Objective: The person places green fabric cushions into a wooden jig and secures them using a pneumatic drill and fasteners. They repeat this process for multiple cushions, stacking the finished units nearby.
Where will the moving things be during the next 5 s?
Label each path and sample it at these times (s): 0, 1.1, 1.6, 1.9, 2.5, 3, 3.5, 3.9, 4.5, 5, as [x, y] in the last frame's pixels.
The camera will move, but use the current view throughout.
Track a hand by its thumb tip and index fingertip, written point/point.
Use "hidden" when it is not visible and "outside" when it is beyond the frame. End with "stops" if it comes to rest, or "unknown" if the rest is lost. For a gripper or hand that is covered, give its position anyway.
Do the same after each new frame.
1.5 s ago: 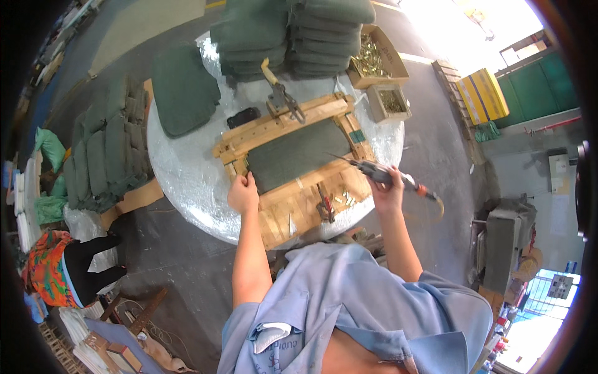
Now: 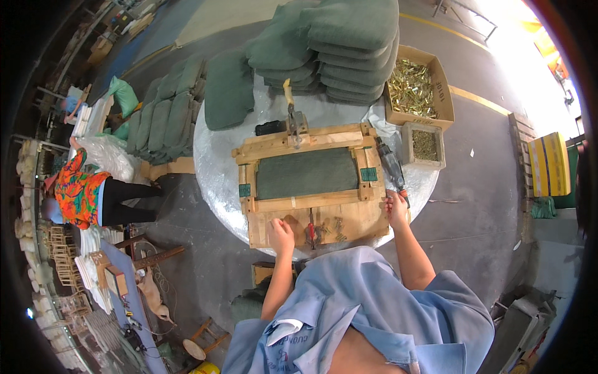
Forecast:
green fabric cushion: [306, 173] [306, 173] [306, 173] [306, 173] [306, 173] [306, 173] [306, 173] [306, 173] [301, 167] [306, 155]
left hand: [283, 220]/[280, 222] [278, 93]/[272, 98] [284, 92]/[278, 95] [263, 74]/[273, 80] [267, 174]/[252, 166] [280, 193]/[262, 183] [277, 253]/[264, 244] [277, 292]/[272, 291] [278, 284]/[279, 284] [304, 302]/[307, 303]
right hand: [390, 191]/[387, 191] [385, 190]/[380, 191] [386, 194]/[381, 196] [386, 194]/[380, 198] [385, 192]/[380, 197] [383, 192]/[380, 194] [345, 199]/[342, 192] [325, 199]/[324, 206] [313, 191]/[316, 182] [322, 169]/[328, 165]

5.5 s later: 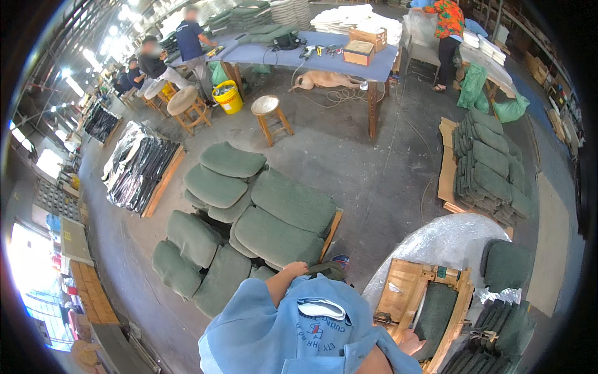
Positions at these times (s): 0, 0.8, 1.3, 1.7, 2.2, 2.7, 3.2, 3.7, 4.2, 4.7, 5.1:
green fabric cushion: [435, 320] [439, 322] [461, 321] [393, 263] [402, 275] [449, 279] [427, 301] [537, 277] [529, 329] hidden hidden
left hand: [309, 272]/[307, 270] [326, 268]/[322, 265] [382, 242]/[385, 237] [344, 198]/[371, 208] [409, 226]/[413, 245] [448, 186]/[457, 217] [397, 218]/[392, 209] [473, 276]/[481, 267] [341, 266]/[339, 266] [322, 258]/[316, 258] [313, 261]/[308, 263]
right hand: [425, 340]/[418, 337] [443, 349]/[437, 347] [463, 338]/[469, 334] [337, 322]/[338, 301] [410, 329]/[400, 322] [426, 333]/[417, 327] [443, 337]/[442, 330] [497, 323]/[496, 310] [511, 336]/[508, 336] [508, 329]/[507, 326] [493, 272]/[487, 268]

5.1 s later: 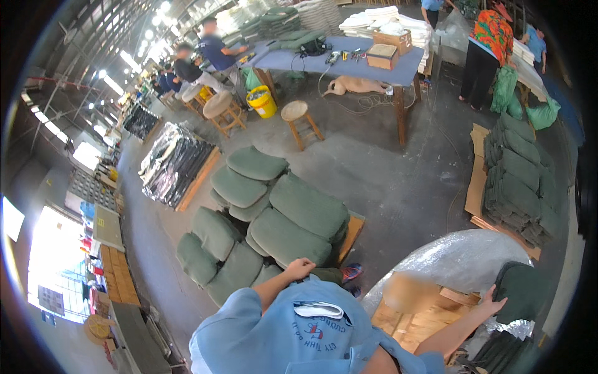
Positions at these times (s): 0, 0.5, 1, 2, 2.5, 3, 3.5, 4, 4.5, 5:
green fabric cushion: [520, 292] [523, 292] [498, 256] [359, 272] [398, 359] [395, 358] [412, 345] [410, 347] stops
wooden bar with holes: outside outside outside outside outside outside outside outside [361, 328] [362, 336]
left hand: [317, 264]/[313, 265] [313, 269]/[309, 271] [330, 252]/[331, 254] [363, 217]/[387, 215] [433, 314]/[446, 303] [428, 311]/[434, 296] [405, 329]/[421, 310] [390, 302]/[395, 294] [393, 269]/[389, 268] [436, 303]/[446, 286]
right hand: [509, 298]/[504, 292] [523, 301]/[519, 297] [484, 302]/[486, 297] [389, 346]/[395, 323] outside outside outside outside [353, 337]/[362, 338] outside

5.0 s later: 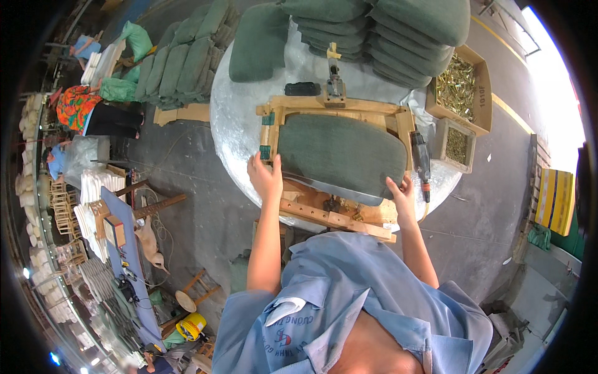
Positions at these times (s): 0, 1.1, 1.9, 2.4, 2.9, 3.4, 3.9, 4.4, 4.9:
green fabric cushion: [341, 156] [341, 142] [326, 150] [332, 140] [332, 140] [332, 140] [332, 140] [333, 144] [336, 145]
left hand: [277, 159]/[258, 154] [325, 157]/[322, 141] [376, 134]/[373, 118] [261, 114]/[248, 113] [285, 103]/[271, 92] [287, 106]/[286, 97] [289, 104]/[287, 94] [330, 192]/[334, 177] [330, 186]/[341, 166]
right hand: [390, 178]/[401, 174] [405, 136]/[413, 140] [386, 139]/[389, 145] [378, 109]/[380, 103] [379, 109]/[381, 103] [381, 111]/[382, 106] [381, 177]/[387, 170] [328, 241]/[338, 232] [322, 235]/[333, 235]

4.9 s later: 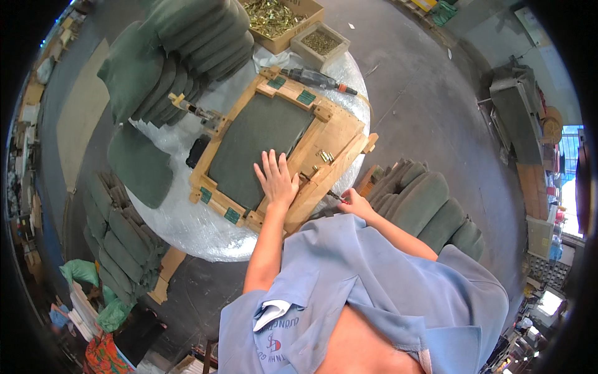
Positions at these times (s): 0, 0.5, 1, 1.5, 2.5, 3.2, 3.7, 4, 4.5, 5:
wooden bar with holes: [327, 180] [327, 180] [320, 176] [313, 180] [272, 160] [231, 131] [234, 142] [232, 135] [241, 127] [236, 139]
left hand: [295, 175]/[282, 155] [287, 178]/[275, 157] [273, 163]/[267, 148] [301, 197]/[282, 205] [243, 204]/[237, 212] [221, 163]/[204, 169] [225, 159]/[206, 162] [235, 148]/[219, 146] [245, 138]/[229, 137] [246, 140]/[229, 138]
right hand: [337, 206]/[343, 197] [327, 196]/[333, 188] [310, 182]/[303, 176] [310, 176]/[303, 167] [309, 115]/[302, 117] [246, 88]/[250, 87] [251, 90]/[253, 88] [251, 86]/[253, 84] [250, 74]/[252, 71] [156, 100]/[159, 97]

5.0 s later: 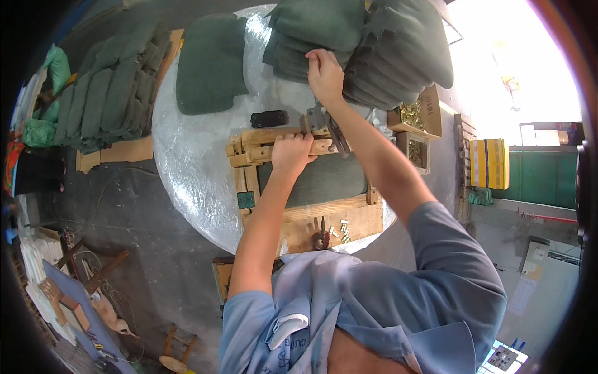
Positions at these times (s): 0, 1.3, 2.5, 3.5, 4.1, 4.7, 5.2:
left hand: [315, 160]/[306, 143] [316, 160]/[305, 143] [248, 169]/[235, 167] [232, 172]/[227, 176] [245, 232]/[220, 230] [277, 250]/[256, 245] [278, 251]/[256, 246]
right hand: [312, 53]/[312, 53] [305, 81]/[309, 85] [378, 125]/[381, 120] [371, 153]/[372, 154] [375, 216]/[371, 215] [408, 145]/[411, 141] [385, 193]/[393, 180]

